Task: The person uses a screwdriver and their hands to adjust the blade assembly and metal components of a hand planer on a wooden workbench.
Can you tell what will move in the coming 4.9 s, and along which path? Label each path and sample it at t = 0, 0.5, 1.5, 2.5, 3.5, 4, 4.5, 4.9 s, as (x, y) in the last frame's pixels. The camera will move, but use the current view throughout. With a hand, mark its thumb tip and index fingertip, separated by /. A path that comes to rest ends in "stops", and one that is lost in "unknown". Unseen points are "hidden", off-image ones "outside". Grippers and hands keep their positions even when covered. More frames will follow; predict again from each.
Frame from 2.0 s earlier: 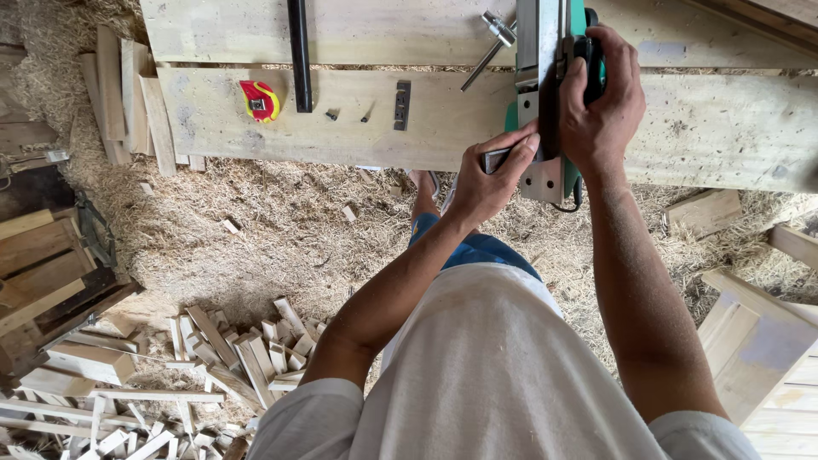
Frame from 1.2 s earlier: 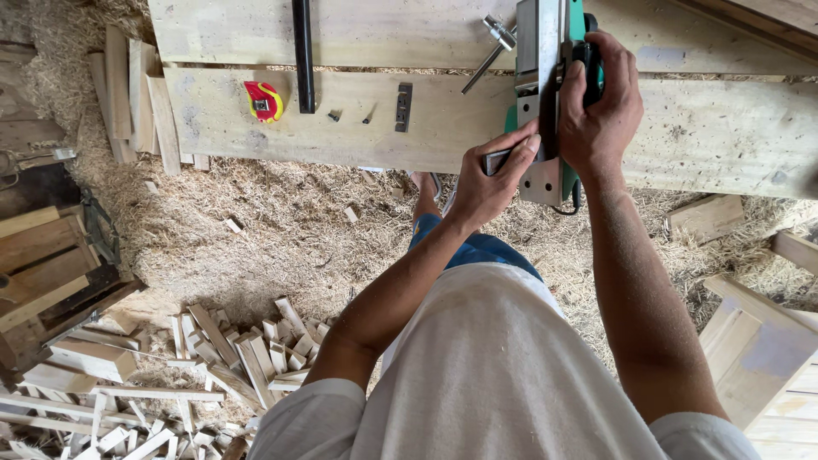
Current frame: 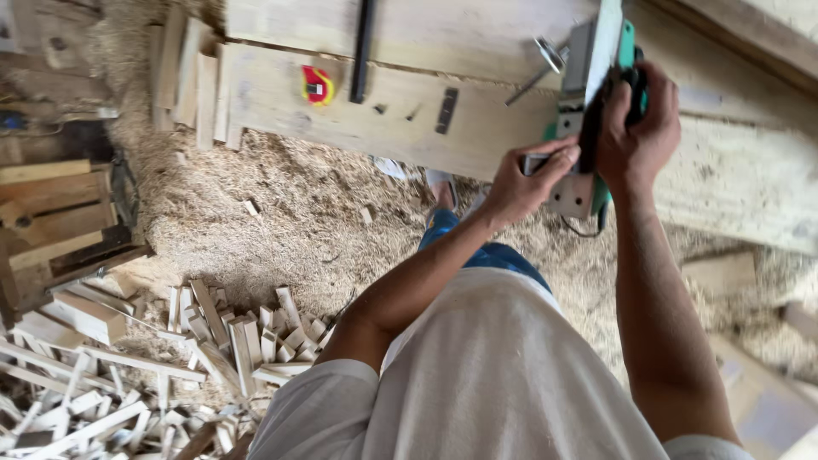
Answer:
green electric hand planer: (588, 118) (609, 139) (487, 200) (486, 192) (486, 195) (485, 196) (484, 198) (492, 198)
black try square: (552, 157) (341, 82) (294, 96) stops
left hand: (568, 163)/(574, 145) (339, 124)/(340, 113) (450, 215)/(450, 187) (454, 210)/(451, 182) (464, 178)/(455, 199) (468, 181)/(466, 192) (466, 183)/(464, 189) (472, 184)/(466, 199)
right hand: (630, 92)/(639, 66) (644, 114)/(682, 106) (533, 188)/(515, 183) (526, 186)/(526, 171) (517, 190)/(522, 179) (513, 187)/(523, 177) (527, 181)/(530, 170) (579, 64)/(568, 49)

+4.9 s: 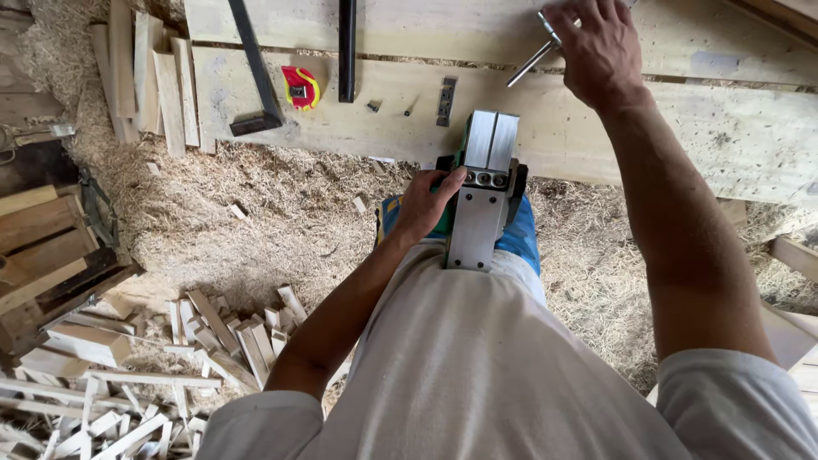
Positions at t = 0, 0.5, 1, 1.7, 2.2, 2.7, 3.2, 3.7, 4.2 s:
metal T-handle socket wrench: (555, 36) (536, 100) (486, 193) (481, 187) (471, 184) (479, 192) (484, 186) (474, 181) (480, 190)
right hand: (564, 37)/(553, 22) (559, 103)/(550, 103) (525, 202)/(500, 199) (526, 192)/(501, 197) (502, 191)/(508, 178) (515, 204)/(501, 200) (533, 196)/(502, 200) (502, 192)/(504, 173) (525, 196)/(502, 197)

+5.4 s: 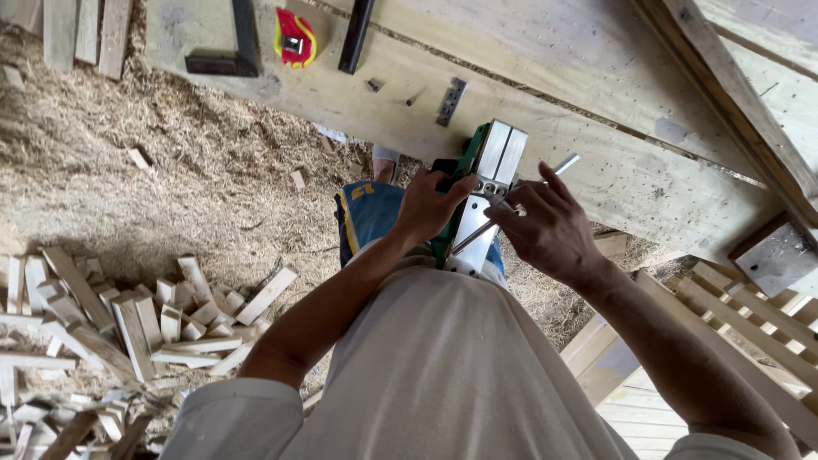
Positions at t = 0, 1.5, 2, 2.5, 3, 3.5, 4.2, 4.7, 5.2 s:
metal T-handle socket wrench: (510, 208) (493, 203) (490, 198) (487, 201) (491, 198) (491, 197) (514, 222) (516, 210) (497, 202)
right hand: (498, 211)/(491, 211) (499, 216)/(484, 200) (501, 215)/(473, 204) (482, 209)/(482, 195) (499, 213)/(472, 208) (484, 216)/(479, 203) (496, 229)/(503, 220) (513, 226)/(499, 213) (499, 212)/(497, 209)

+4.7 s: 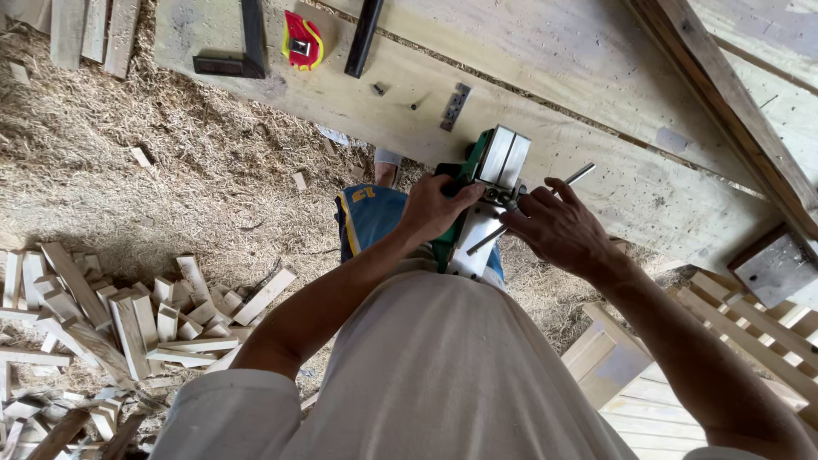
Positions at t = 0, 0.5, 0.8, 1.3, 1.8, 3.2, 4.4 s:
metal T-handle socket wrench: (519, 212) (500, 204) (495, 204) (517, 213) (506, 208) (484, 200) (495, 215)
right hand: (516, 228)/(501, 216) (502, 214)/(500, 212) (497, 223)/(498, 219) (511, 227)/(500, 214) (485, 232)/(497, 217) (480, 227)/(481, 218) (465, 210)/(480, 205)

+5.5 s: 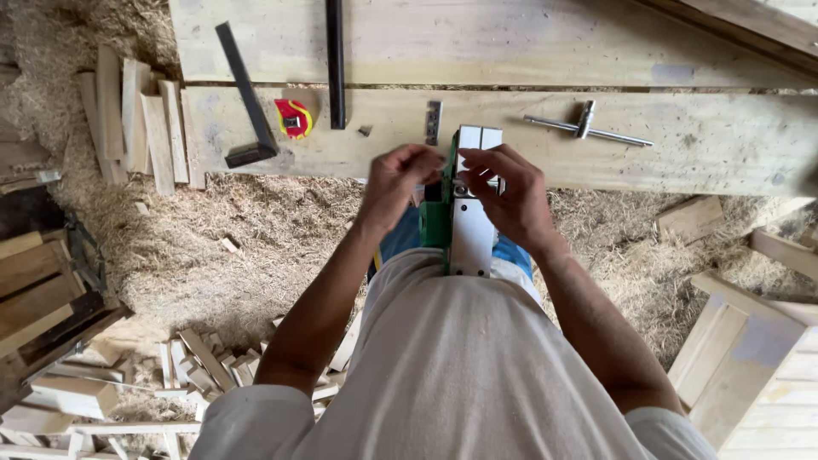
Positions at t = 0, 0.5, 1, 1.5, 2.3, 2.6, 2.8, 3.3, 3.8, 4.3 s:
left hand: (433, 163)/(440, 164) (450, 180)/(433, 169) (449, 182)/(434, 174) (451, 182)/(438, 176) (456, 172)/(446, 155) (465, 178)/(460, 171) (478, 191)/(470, 186) (473, 188)/(487, 187) (476, 184)/(467, 174) (463, 187)/(463, 186)
right hand: (468, 179)/(465, 161) (475, 190)/(474, 181) (471, 191)/(472, 186) (463, 183)/(479, 186) (466, 190)/(488, 190) (497, 172)/(511, 191) (508, 177)/(507, 178) (503, 179)/(497, 171) (500, 170)/(499, 166) (496, 175)/(494, 172)

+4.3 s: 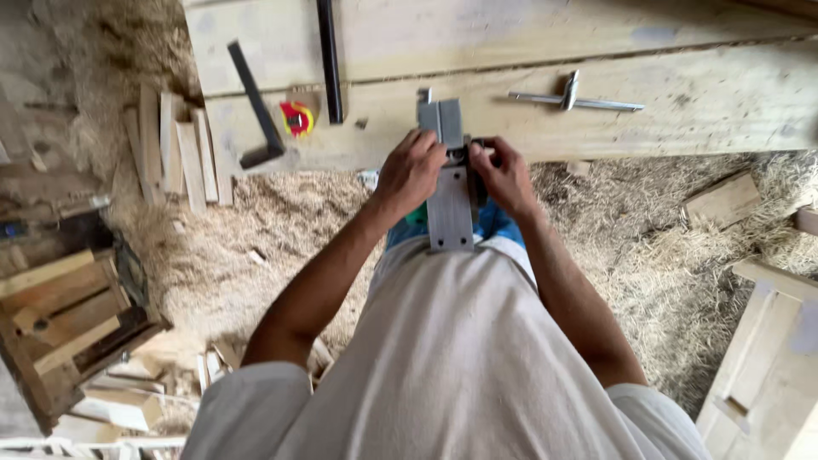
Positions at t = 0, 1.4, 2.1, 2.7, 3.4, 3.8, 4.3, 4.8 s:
green electric hand planer: (449, 174) (437, 177) (433, 173) (432, 188) stops
left hand: (437, 170)/(436, 169) (430, 170)/(442, 166) (429, 165)/(438, 162) (427, 172)/(433, 172) (429, 176)/(433, 173) (430, 176)/(430, 168) (435, 173)/(426, 170) (410, 166)/(407, 156)
right hand: (470, 158)/(472, 157) (462, 162)/(465, 157) (502, 277)/(493, 294) (627, 438)/(602, 433) (574, 292)/(538, 304) (463, 160)/(465, 153) (463, 159)/(465, 153) (427, 167)/(433, 163)

